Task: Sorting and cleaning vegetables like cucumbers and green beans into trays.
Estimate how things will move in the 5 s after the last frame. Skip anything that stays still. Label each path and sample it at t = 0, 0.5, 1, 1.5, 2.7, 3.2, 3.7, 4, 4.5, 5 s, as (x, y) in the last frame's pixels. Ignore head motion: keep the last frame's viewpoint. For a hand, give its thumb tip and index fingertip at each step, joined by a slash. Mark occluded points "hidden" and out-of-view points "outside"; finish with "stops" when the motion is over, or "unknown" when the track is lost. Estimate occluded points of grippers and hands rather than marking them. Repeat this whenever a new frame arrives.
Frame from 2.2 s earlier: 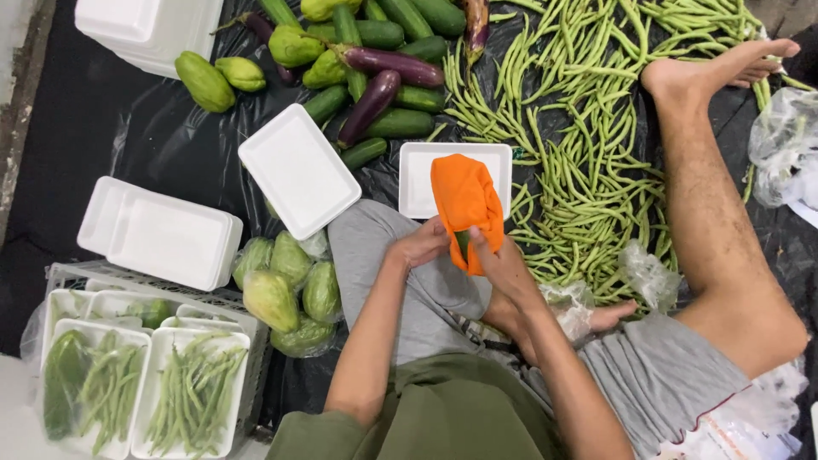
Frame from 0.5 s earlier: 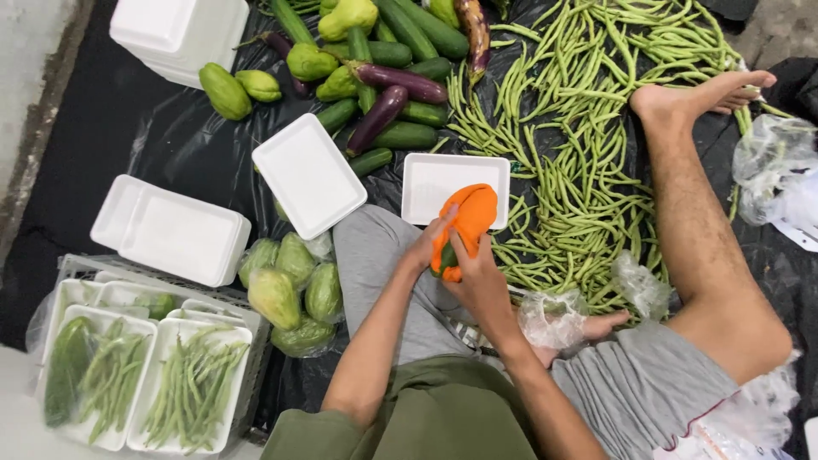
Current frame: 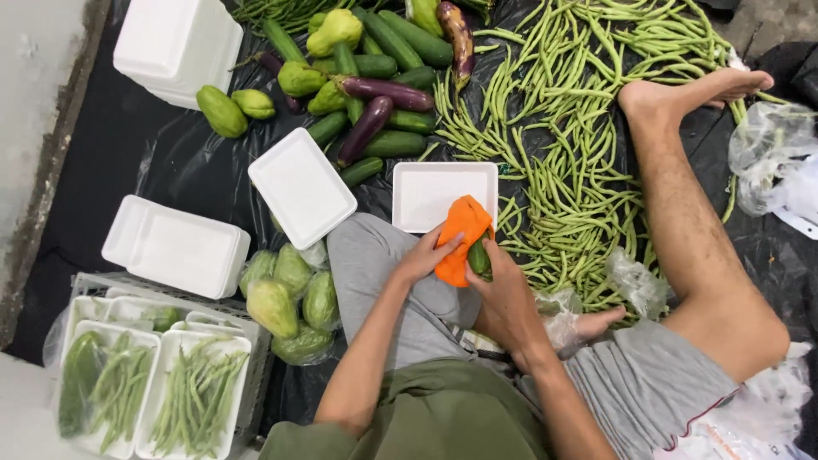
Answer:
dark green cucumber: (477, 253) (477, 279) (455, 267) (437, 248) (446, 242) (444, 230) (444, 217) (435, 194) (431, 199) (428, 212)
orange cloth: (461, 236) (452, 277) (442, 261) (440, 271) (453, 270) (446, 229) (472, 196) (434, 233) (420, 259) (439, 233)
left hand: (463, 237)/(463, 221) (451, 295)/(440, 281) (467, 279)/(469, 255) (431, 219)/(436, 239) (437, 217)/(436, 228) (425, 214)/(443, 216) (428, 210)/(433, 221) (413, 204)/(428, 203) (410, 205)/(424, 201) (414, 206)/(429, 207)
right hand: (461, 265)/(478, 236) (471, 300)/(485, 272) (437, 277)/(443, 248) (438, 269)/(436, 238) (453, 267)/(457, 230) (441, 203)/(466, 184) (489, 159)/(497, 157) (446, 223)/(450, 214) (420, 247)/(421, 238) (438, 179)/(444, 174)

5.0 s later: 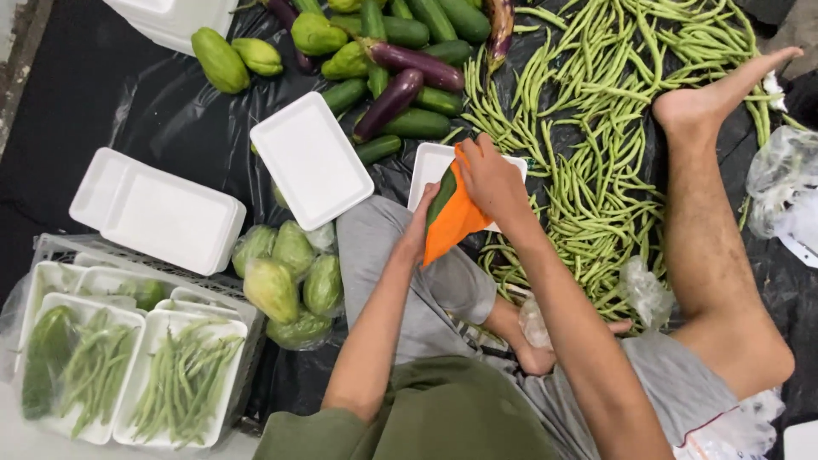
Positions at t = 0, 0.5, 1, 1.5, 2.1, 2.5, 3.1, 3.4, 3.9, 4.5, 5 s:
orange cloth: (455, 215) (445, 257) (447, 259) (453, 204) (445, 198) (437, 210) (454, 193) (470, 197) (468, 197) (453, 196) (470, 204)
left hand: (432, 184)/(446, 186) (419, 180)/(451, 203) (419, 176)/(449, 182) (436, 181)/(462, 188) (426, 186)/(448, 189) (427, 184)/(452, 193) (436, 181)/(454, 190) (436, 176)/(458, 183) (435, 180)/(453, 191) stops
right hand: (461, 158)/(465, 152) (442, 229)/(423, 218) (431, 220)/(437, 217) (449, 143)/(462, 144) (454, 234)/(429, 203) (436, 226)/(436, 219) (436, 155)/(452, 155) (443, 150)/(462, 141) (440, 184)/(452, 187) (437, 174)/(447, 153) (434, 211)/(439, 197)

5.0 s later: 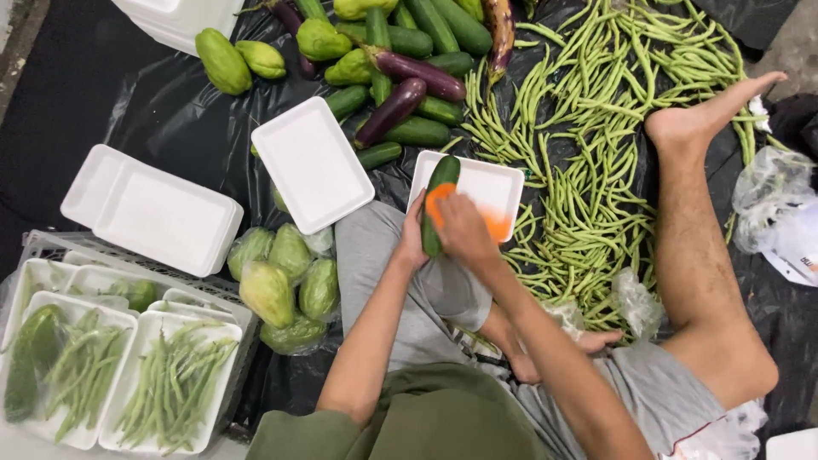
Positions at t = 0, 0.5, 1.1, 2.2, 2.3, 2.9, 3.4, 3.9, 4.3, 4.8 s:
orange cloth: (465, 212) (483, 233) (470, 207) (450, 214) (469, 211) (443, 210) (486, 250) (481, 213) (496, 246) (497, 263)
left hand: (422, 186)/(444, 197) (422, 190)/(442, 207) (439, 185)/(456, 191) (429, 184)/(446, 200) (432, 176)/(447, 199) (424, 199)/(440, 195) (427, 186)/(442, 182) stops
right hand: (430, 217)/(435, 204) (417, 244)/(420, 226) (446, 153)/(457, 138) (427, 208)/(434, 182) (423, 194)/(439, 170) (442, 224)/(434, 212) (426, 248)/(435, 240) (448, 165)/(459, 156) (427, 230)/(432, 204) (426, 261)/(427, 248)

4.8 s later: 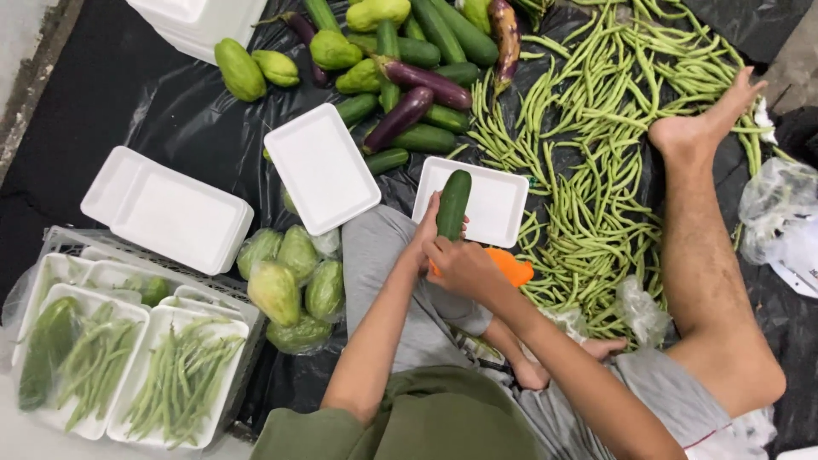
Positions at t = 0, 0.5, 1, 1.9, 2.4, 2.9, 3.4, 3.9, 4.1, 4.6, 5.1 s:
dark green cucumber: (451, 215) (446, 217) (446, 213) (440, 219) (439, 210) (461, 212) (495, 224) (450, 216) (451, 214) (457, 210) (454, 219)
orange cloth: (501, 267) (472, 220) (476, 210) (453, 224) (450, 249) (473, 268) (531, 223) (471, 204) (467, 218) (461, 267) (464, 201)
left hand: (432, 194)/(447, 194) (442, 184)/(457, 185) (433, 195)/(447, 200) (426, 187)/(455, 195) (425, 181)/(449, 176) (421, 196)/(455, 184) (471, 216)/(479, 216) (445, 196)/(456, 204) (436, 192)/(454, 200) (444, 196)/(453, 193) (432, 189)/(470, 199)
right hand: (431, 264)/(433, 251) (442, 180)/(457, 166) (424, 213)/(433, 197) (430, 206)/(430, 184) (433, 220)/(453, 190) (444, 250)/(482, 227) (514, 218)/(538, 190) (445, 219)/(456, 179) (454, 238)/(466, 203) (465, 287)/(456, 252) (450, 196)/(465, 175)

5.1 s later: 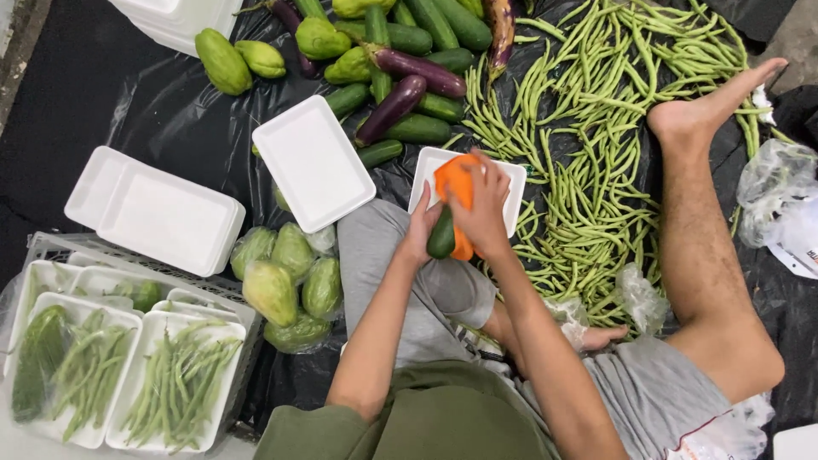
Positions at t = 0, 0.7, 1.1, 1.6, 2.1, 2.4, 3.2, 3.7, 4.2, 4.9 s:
dark green cucumber: (449, 212) (442, 210) (438, 201) (442, 205) (443, 205) (443, 204) (446, 205) (450, 207) (438, 198) (447, 215)
orange cloth: (459, 194) (459, 223) (450, 262) (456, 282) (454, 262) (459, 227) (458, 257) (468, 210) (443, 229) (433, 227)
left hand: (426, 183)/(464, 191) (417, 182)/(455, 184) (399, 182)/(449, 171) (429, 184)/(456, 177) (428, 184)/(460, 180) (428, 189)/(450, 187) (428, 180)/(444, 186) (442, 182)/(458, 188) (412, 180)/(441, 184) (434, 207)/(461, 195)
right hand: (444, 190)/(459, 168) (452, 214)/(467, 192) (432, 274)/(447, 236) (469, 270)/(460, 258) (446, 242)/(448, 232) (447, 207)/(449, 193) (438, 267)/(438, 248) (465, 184)/(470, 180) (423, 230)/(446, 202) (436, 205)/(434, 168)

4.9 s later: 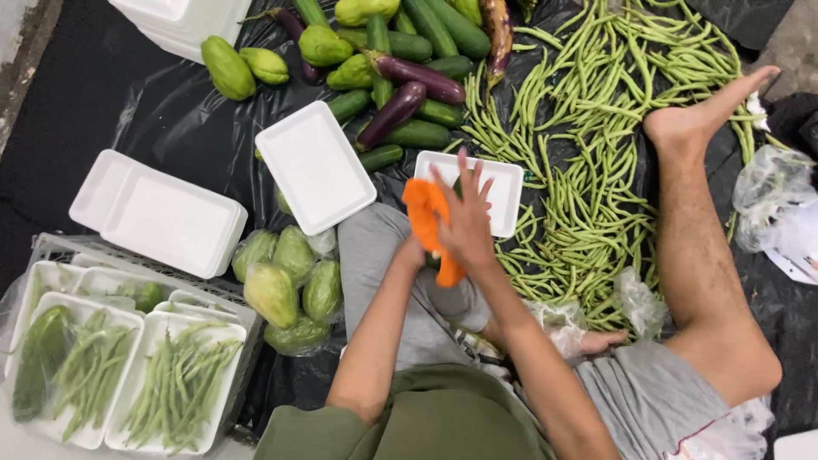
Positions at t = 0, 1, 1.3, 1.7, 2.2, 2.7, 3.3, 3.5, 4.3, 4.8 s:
orange cloth: (431, 225) (424, 241) (439, 258) (437, 222) (431, 218) (436, 272) (440, 319) (440, 319) (440, 319) (455, 316)
left hand: (432, 207)/(458, 195) (411, 185)/(448, 183) (426, 181)/(457, 191) (427, 175)/(458, 187) (403, 180)/(449, 176) (415, 184)/(451, 198) (419, 184)/(454, 200) (426, 186)/(460, 198) (426, 178)/(460, 181) (437, 183)/(467, 188)
right hand: (434, 204)/(431, 167) (447, 237)/(439, 244) (453, 237)/(462, 233) (447, 171)/(471, 158) (421, 195)/(443, 175) (426, 279)/(453, 241) (469, 273)/(465, 270) (457, 252)/(465, 236) (432, 279)/(464, 232) (485, 329)/(473, 300)

